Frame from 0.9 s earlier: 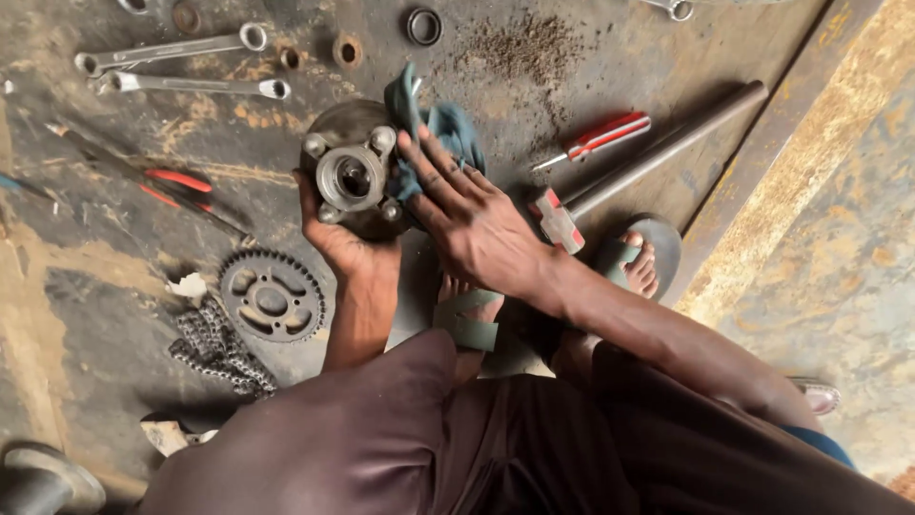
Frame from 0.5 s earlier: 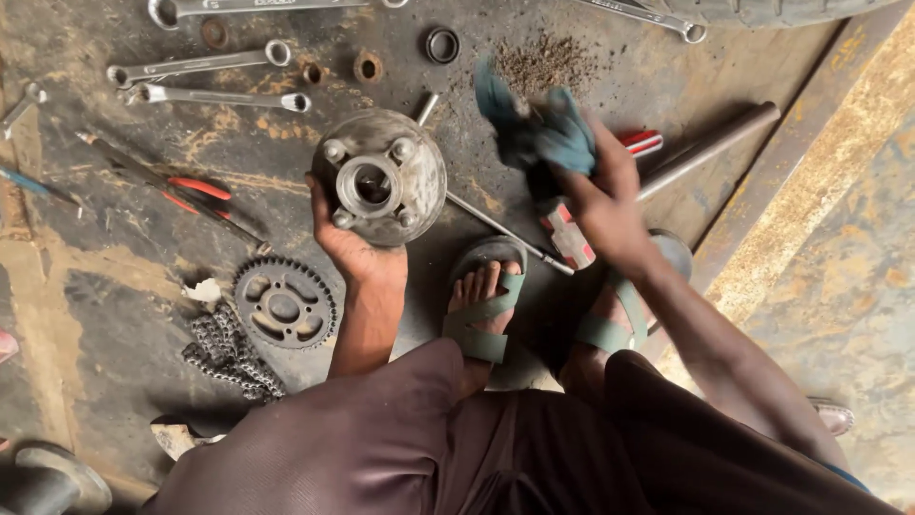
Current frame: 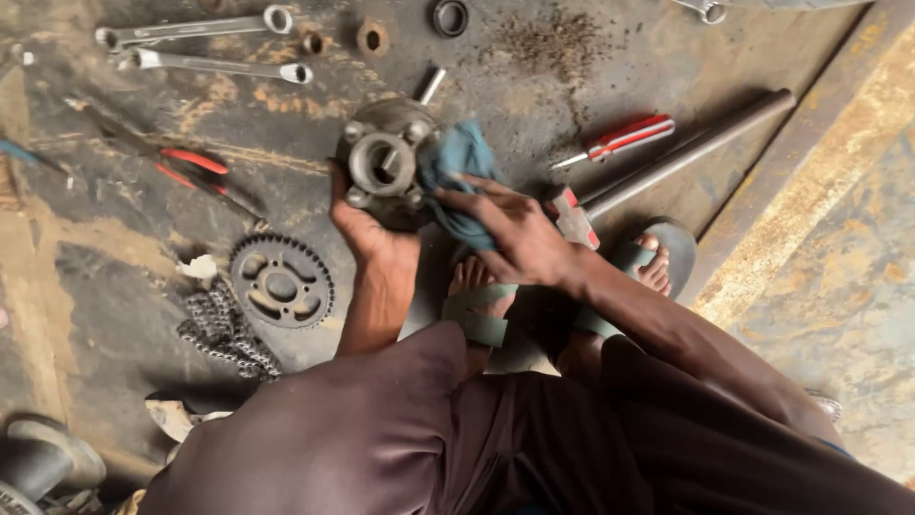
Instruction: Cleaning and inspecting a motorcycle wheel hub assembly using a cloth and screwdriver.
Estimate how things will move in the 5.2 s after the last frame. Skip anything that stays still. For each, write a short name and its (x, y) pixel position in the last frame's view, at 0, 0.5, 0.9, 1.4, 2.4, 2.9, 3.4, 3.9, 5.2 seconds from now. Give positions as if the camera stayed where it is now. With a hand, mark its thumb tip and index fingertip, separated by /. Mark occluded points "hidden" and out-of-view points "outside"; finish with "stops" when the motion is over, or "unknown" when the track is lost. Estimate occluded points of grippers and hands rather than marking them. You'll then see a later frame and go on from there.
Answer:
metal sprocket carrier hub: (389, 163) (394, 127) (421, 112) (409, 132) (448, 43) (461, 18) outside outside hidden
blue cleaning cloth: (460, 175) (471, 149) (417, 194) (581, 56) outside (728, 131) (549, 197) (579, 249) outside
left hand: (328, 170)/(370, 142) (347, 160)/(378, 126) (366, 168)/(402, 154) (362, 171)/(375, 137) (380, 95)/(421, 45) (387, 80)/(435, 33) outside outside unknown
right hand: (487, 245)/(448, 186) (466, 216)/(456, 161) (450, 250)/(418, 218) (565, 121)/(545, 50) (540, 142)/(567, 52) (728, 136)/(749, 51) (543, 257)/(548, 190) (592, 296)/(580, 248) outside

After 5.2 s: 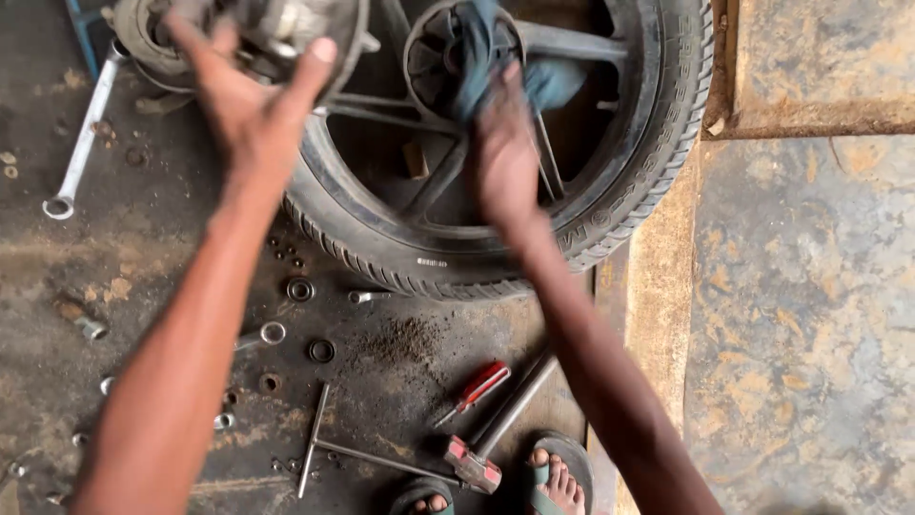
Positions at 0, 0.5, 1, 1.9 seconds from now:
metal sprocket carrier hub: (297, 31) (206, 57) (260, 59) (337, 13)
blue cleaning cloth: (500, 64) outside (558, 7) (506, 42)
left hand: (324, 56)/outside (228, 104)/(106, 44) (283, 90)/(170, 42) (375, 50)/outside
right hand: (480, 120)/(490, 70) (447, 33)/(455, 19) outside/(574, 6) (478, 89)/(451, 40)

